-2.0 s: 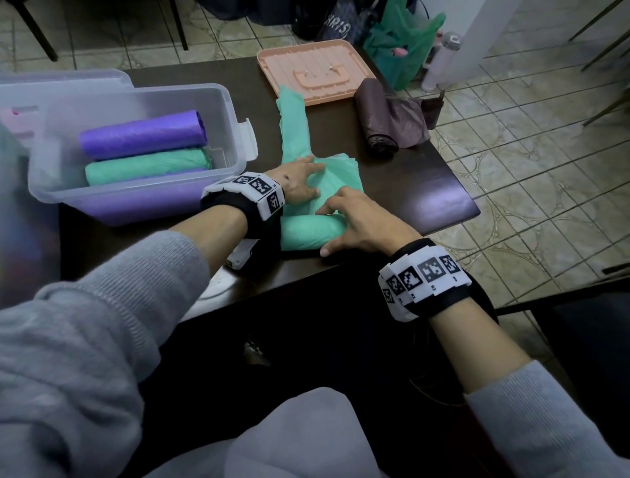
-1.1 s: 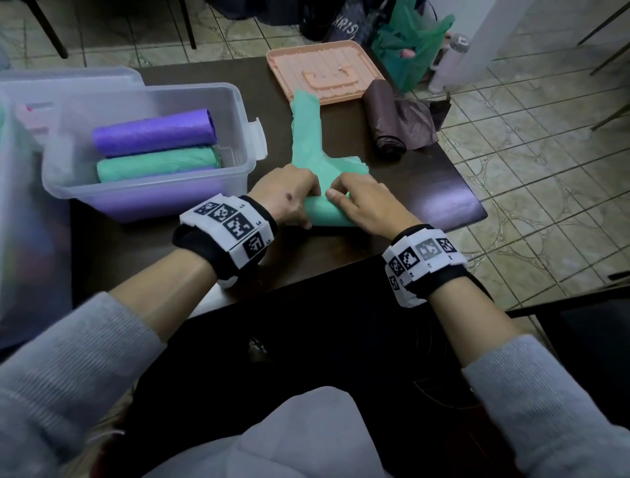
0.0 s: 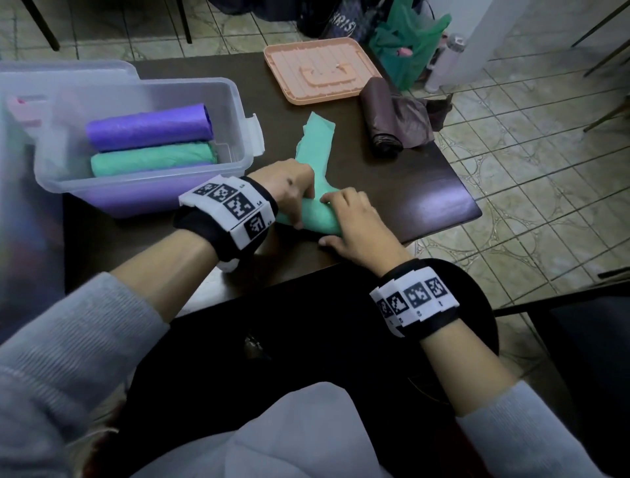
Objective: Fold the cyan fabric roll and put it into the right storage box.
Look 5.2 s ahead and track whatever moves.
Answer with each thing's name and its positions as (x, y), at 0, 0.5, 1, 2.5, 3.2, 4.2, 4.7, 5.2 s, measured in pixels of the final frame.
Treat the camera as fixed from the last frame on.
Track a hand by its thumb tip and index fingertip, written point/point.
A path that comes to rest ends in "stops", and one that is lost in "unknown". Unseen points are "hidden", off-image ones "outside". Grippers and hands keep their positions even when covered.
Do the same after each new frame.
cyan fabric roll: (318, 216) (318, 225) (316, 210) (326, 203) (320, 201) (313, 222) (232, 185) (145, 163)
left hand: (299, 228)/(310, 196) (299, 215)/(308, 200) (297, 224)/(307, 196) (297, 209)/(312, 174) (293, 213)/(304, 182) (276, 202)/(267, 190) (41, 167)/(60, 173) (35, 184)/(79, 183)
right hand: (317, 238)/(322, 198) (316, 231)/(315, 210) (325, 203)/(322, 190) (321, 205)/(320, 194) (319, 214)/(319, 182) (287, 233)/(293, 215) (194, 182)/(212, 193) (99, 171)/(118, 138)

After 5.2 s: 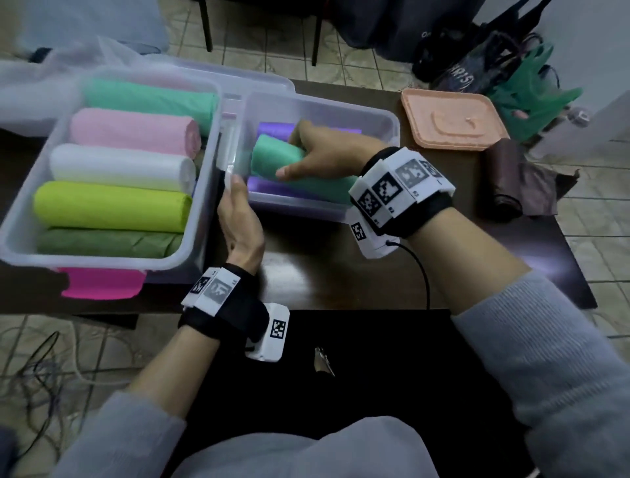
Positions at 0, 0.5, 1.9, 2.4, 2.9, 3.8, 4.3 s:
cyan fabric roll: (307, 172) (291, 188) (301, 169) (296, 169) (300, 160) (301, 163) (301, 168)
left hand: (235, 170)/(244, 173) (231, 179)/(237, 171) (254, 184)/(237, 179) (252, 182)/(239, 181) stops
right hand: (277, 171)/(292, 147) (266, 173)/(271, 166) (322, 173)/(317, 159) (311, 185)/(318, 176) (318, 166)/(320, 133) (315, 171)/(313, 139) (323, 154)/(313, 152)

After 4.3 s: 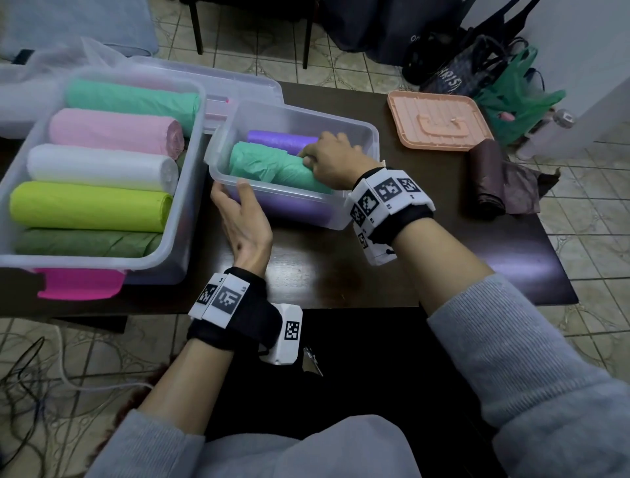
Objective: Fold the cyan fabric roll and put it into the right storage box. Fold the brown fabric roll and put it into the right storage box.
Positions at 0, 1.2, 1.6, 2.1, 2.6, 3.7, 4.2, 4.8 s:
brown fabric roll: (487, 177) (489, 173) (451, 202) (435, 259) (447, 271) (423, 265) (436, 255) (435, 241)
left hand: (238, 178)/(224, 179) (417, 268)/(405, 231) (416, 267)/(399, 227) (410, 221)/(382, 207) (467, 199)/(434, 191) (429, 237)/(434, 199) (434, 224)/(429, 224) (414, 251)/(429, 224)
right hand: (307, 155)/(298, 153) (483, 186)/(498, 175) (451, 230)/(476, 201) (445, 280)/(439, 237) (440, 293)/(437, 254) (428, 294)/(421, 249) (438, 244)/(430, 241) (427, 247)/(438, 225)

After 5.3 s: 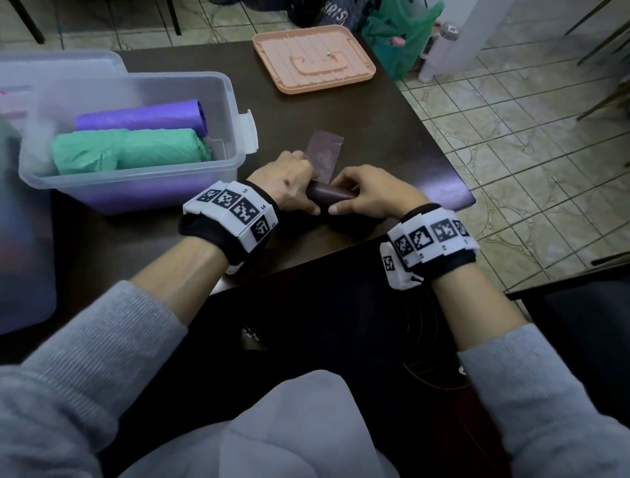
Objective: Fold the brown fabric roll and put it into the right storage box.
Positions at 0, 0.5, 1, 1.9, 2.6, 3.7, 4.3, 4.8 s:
brown fabric roll: (330, 195) (327, 190) (323, 190) (319, 184) (316, 143) (106, 145) (105, 150) (133, 148)
left hand: (320, 211)/(310, 184) (322, 180)/(307, 166) (314, 172)/(305, 161) (301, 173)/(296, 166) (252, 191)/(235, 207) (17, 154)/(72, 164) outside/(68, 155) (67, 120)/(71, 150)
right hand: (328, 208)/(330, 189) (331, 190)/(330, 173) (317, 209)/(322, 179) (302, 191)/(318, 185) (296, 146)/(311, 127) (84, 157)/(82, 141) (96, 159)/(84, 146) (141, 100)/(196, 103)

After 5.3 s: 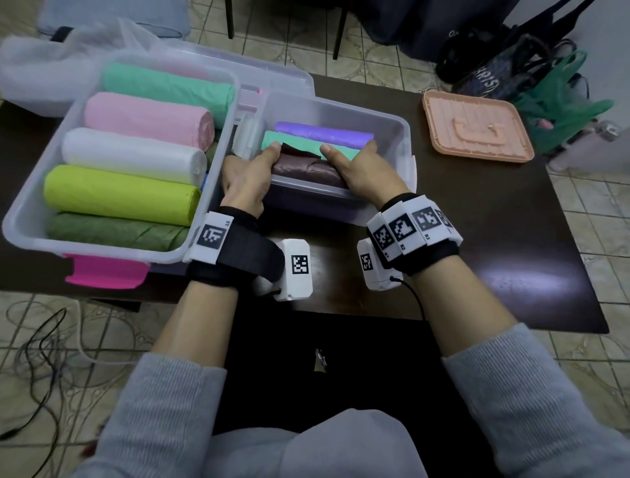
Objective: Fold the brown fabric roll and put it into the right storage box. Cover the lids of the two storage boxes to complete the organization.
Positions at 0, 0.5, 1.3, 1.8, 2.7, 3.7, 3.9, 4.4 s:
brown fabric roll: (313, 171) (323, 171) (325, 169) (325, 170) (325, 170) (328, 175) stops
left hand: (286, 134)/(259, 156) (286, 131)/(267, 154) (293, 143)/(279, 158) (288, 148)/(283, 161) (292, 141)/(269, 156) (290, 145)/(267, 164) (295, 140)/(284, 164) outside
right hand: (325, 141)/(376, 140) (356, 135)/(373, 155) (357, 119)/(368, 145) (355, 135)/(359, 148) (368, 114)/(387, 124) (332, 130)/(356, 115) (315, 69)/(339, 67) outside

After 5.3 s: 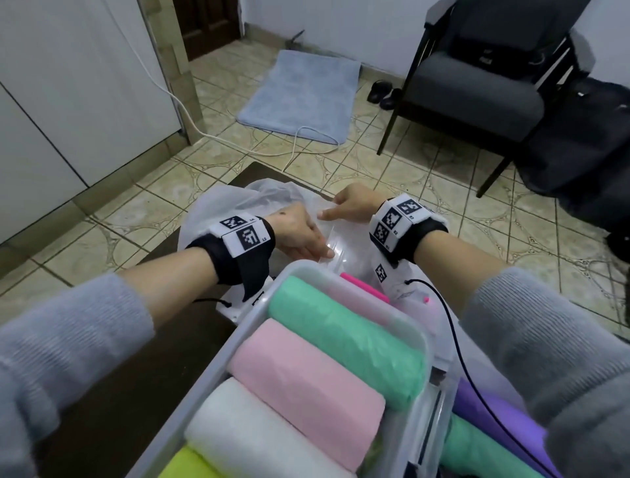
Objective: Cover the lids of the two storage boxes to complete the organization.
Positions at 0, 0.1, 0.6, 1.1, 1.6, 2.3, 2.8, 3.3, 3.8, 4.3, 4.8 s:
white plastic bag: (271, 207) (272, 203) (349, 83) outside hidden outside outside outside hidden hidden hidden
left hand: (333, 256)/(325, 252) (331, 257)/(326, 251) (321, 262)/(320, 257) (429, 198)/(376, 179) unknown
right hand: (317, 214)/(337, 217) (320, 208)/(339, 212) (415, 107)/(409, 107) outside unknown

